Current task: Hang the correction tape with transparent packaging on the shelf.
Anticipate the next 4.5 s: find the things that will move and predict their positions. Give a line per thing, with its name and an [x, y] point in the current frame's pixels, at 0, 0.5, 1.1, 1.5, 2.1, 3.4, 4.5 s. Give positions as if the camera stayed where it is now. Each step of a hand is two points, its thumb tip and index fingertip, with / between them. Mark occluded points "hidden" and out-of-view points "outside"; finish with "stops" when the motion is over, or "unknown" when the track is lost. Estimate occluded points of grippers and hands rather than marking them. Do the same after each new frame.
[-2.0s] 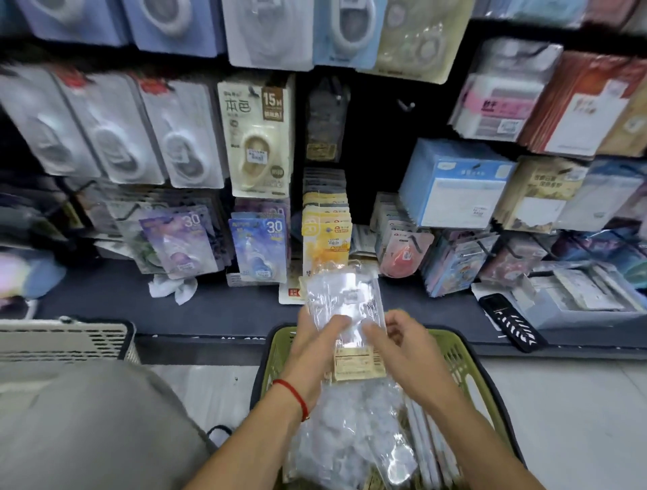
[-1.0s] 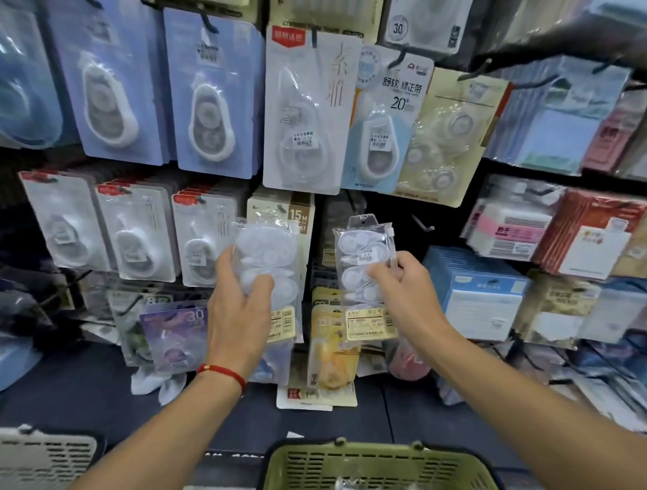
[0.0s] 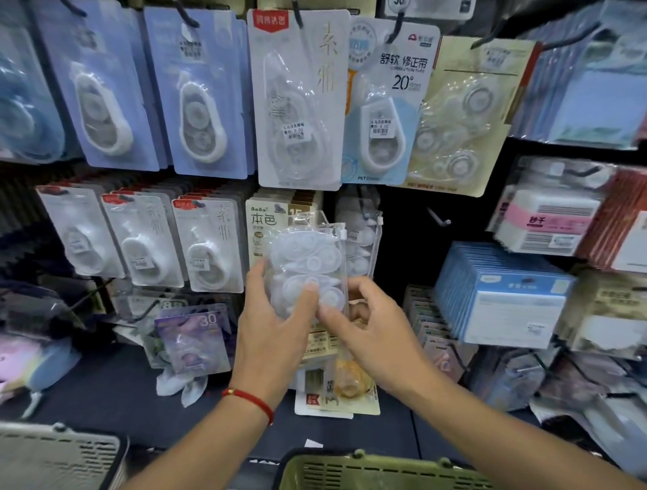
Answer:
clear correction tape pack: [308, 283] [369, 274] [362, 277] [364, 238] hidden hidden hidden
clear correction tape pack: hidden [295, 303] [284, 300] [294, 294] [371, 286] [360, 206] [360, 206]
clear correction tape pack: hidden hidden hidden hidden [288, 279] [343, 284] [360, 274]
left hand: [314, 285]/[279, 254] [285, 276]/[257, 251] [269, 275]/[242, 248] [284, 272]/[255, 244] [299, 287]/[271, 255] [328, 302]/[318, 258] [341, 302]/[334, 263]
right hand: [316, 303]/[324, 288] [371, 284]/[374, 285] [370, 286]/[374, 284] [373, 263]/[395, 263] [379, 277]/[384, 287] [357, 275]/[351, 287] [378, 271]/[369, 270]

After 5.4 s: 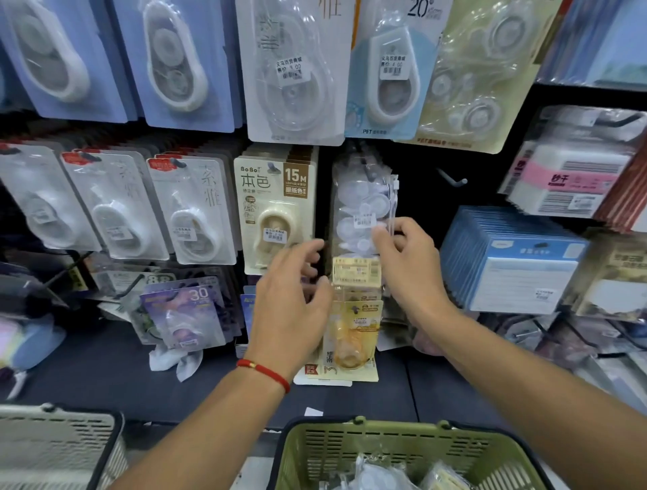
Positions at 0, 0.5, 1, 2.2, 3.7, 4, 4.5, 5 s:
clear correction tape pack: [362, 224] [358, 198] [356, 182] [353, 186] [353, 186] [353, 186] hidden hidden
clear correction tape pack: hidden hidden hidden hidden outside outside [359, 246] [358, 150]
clear correction tape pack: hidden hidden hidden hidden hidden [347, 295] [259, 237] [297, 244]
left hand: [322, 276]/[324, 237] [289, 297]/[292, 229] [297, 298]/[295, 228] outside [409, 380]/[371, 351] [341, 279]/[319, 269] [241, 229]/[225, 212] [287, 232]/[276, 223]
right hand: [378, 224]/[374, 236] [352, 253]/[346, 212] [350, 248]/[343, 205] outside [425, 370]/[421, 366] [450, 278]/[450, 289] [387, 219]/[386, 228] [391, 215]/[403, 205]

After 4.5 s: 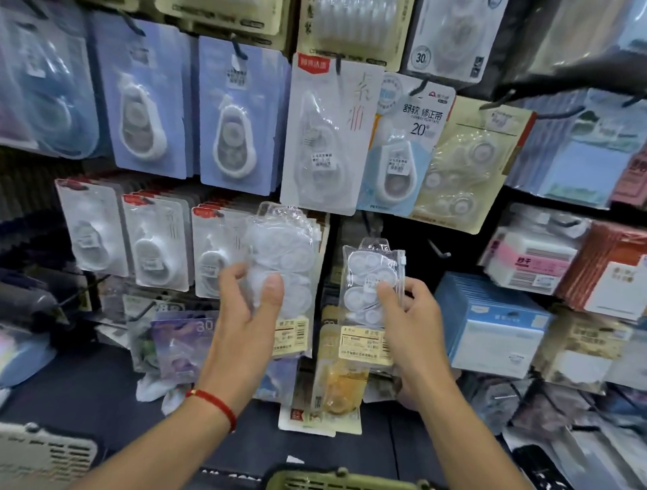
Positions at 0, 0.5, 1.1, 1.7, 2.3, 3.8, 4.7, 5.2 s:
clear correction tape pack: [370, 303] [375, 241] [375, 241] hidden hidden hidden hidden hidden
clear correction tape pack: [282, 283] [313, 293] [367, 307] [375, 305] [369, 300] hidden hidden hidden
clear correction tape pack: hidden hidden [295, 284] [291, 285] [293, 284] [365, 277] hidden hidden
clear correction tape pack: hidden hidden hidden hidden hidden [298, 276] [339, 296] [369, 305]
left hand: [272, 276]/[256, 260] [308, 283]/[297, 274] [307, 281]/[285, 269] [299, 289]/[281, 269] [306, 287]/[283, 265] [298, 298]/[286, 267] [321, 304]/[326, 285] [348, 321]/[348, 286]
right hand: [384, 279]/[383, 285] [387, 274]/[398, 266] [365, 297]/[364, 286] [381, 286]/[377, 298] [376, 281]/[374, 300] [375, 308]/[385, 286] [365, 276]/[346, 291] [387, 286]/[377, 297]

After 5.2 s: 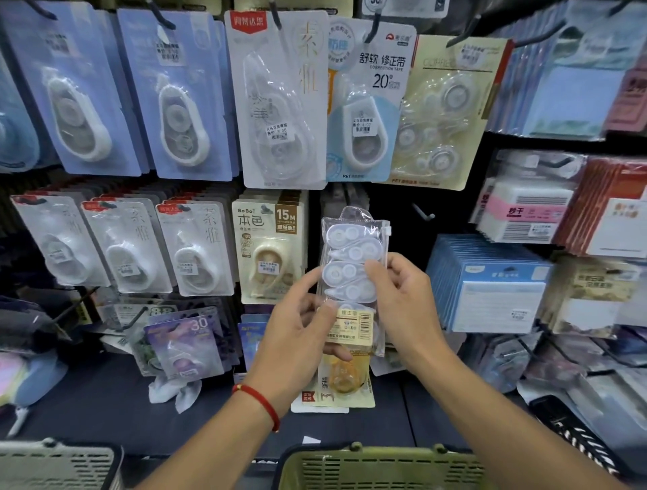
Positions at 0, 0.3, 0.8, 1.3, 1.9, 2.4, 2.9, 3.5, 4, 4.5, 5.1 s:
green shopping basket: [384, 471] [384, 471] [384, 471] outside outside stops
clear correction tape pack: [353, 281] [350, 280] [344, 238] [343, 247] [343, 247] [343, 247] [343, 247] [343, 247] [343, 247] [343, 247] hidden
clear correction tape pack: hidden hidden hidden hidden hidden hidden hidden outside outside [398, 468] [375, 288]
left hand: [333, 301]/[330, 265] [333, 306]/[334, 273] [297, 324]/[290, 263] outside/[334, 485] outside outside outside outside outside [369, 443]/[345, 420] [279, 295]/[247, 251]
right hand: [370, 258]/[363, 272] [365, 273]/[355, 276] [356, 241]/[355, 260] outside outside outside outside outside outside [406, 442]/[396, 434] [388, 274]/[388, 267]

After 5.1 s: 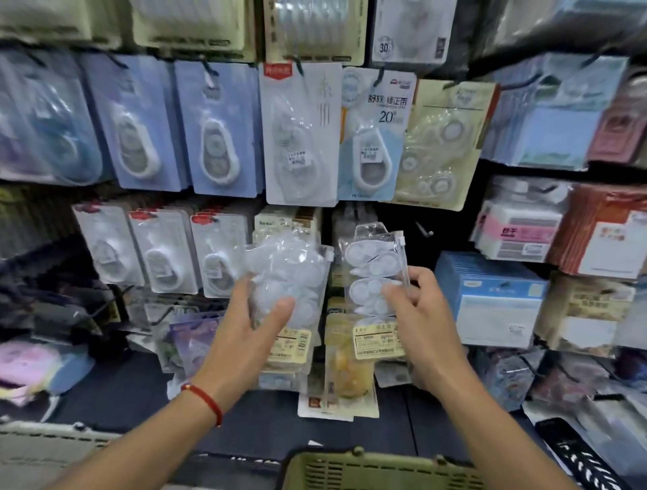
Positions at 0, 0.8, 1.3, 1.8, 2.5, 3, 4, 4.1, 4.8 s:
clear correction tape pack: [375, 293] [359, 287] [356, 266] [352, 234] hidden hidden hidden hidden hidden
clear correction tape pack: [291, 301] [276, 286] [276, 286] [303, 294] [357, 284] [356, 270] [351, 217] [351, 217] hidden
clear correction tape pack: hidden hidden hidden hidden [294, 304] [284, 305] [365, 291] [365, 286] [355, 269]
clear correction tape pack: hidden hidden hidden hidden hidden hidden [292, 293] [289, 293] [271, 295]
left hand: [293, 294]/[268, 256] [273, 281]/[264, 267] [272, 281]/[260, 269] [304, 290]/[287, 270] [281, 278]/[261, 261] [270, 279]/[245, 261] [282, 278]/[277, 268] [276, 278]/[270, 268] [259, 282]/[248, 267]
right hand: [388, 282]/[388, 275] [370, 279]/[373, 274] [364, 258]/[369, 278] [322, 274]/[325, 276] [371, 272]/[369, 273] [370, 261]/[366, 272] [371, 270]/[371, 271] [372, 265]/[373, 264] [366, 276]/[367, 284]

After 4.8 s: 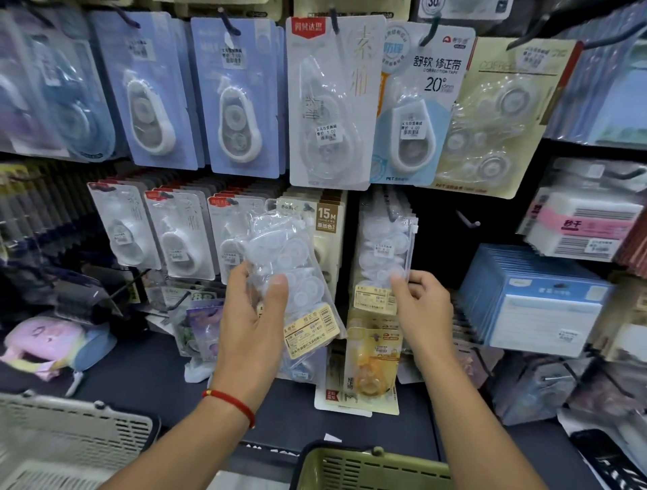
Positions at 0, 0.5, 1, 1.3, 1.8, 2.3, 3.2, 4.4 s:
clear correction tape pack: [383, 261] [386, 241] hidden hidden hidden hidden hidden hidden
clear correction tape pack: [293, 288] [322, 294] [397, 283] [391, 282] [380, 251] [401, 207] hidden hidden
clear correction tape pack: hidden hidden [314, 267] [309, 266] [306, 269] [368, 272] [387, 271] [379, 268]
left hand: [280, 273]/[269, 256] [315, 282]/[300, 265] [319, 301]/[306, 263] [312, 304]/[301, 264] [301, 313]/[297, 261] [363, 312]/[354, 264] [348, 314]/[347, 269] outside
right hand: [396, 270]/[396, 278] [375, 271]/[372, 278] [401, 284]/[403, 294] [396, 276]/[390, 280] [394, 264]/[400, 267] [392, 260]/[389, 257] [401, 270]/[408, 267] outside

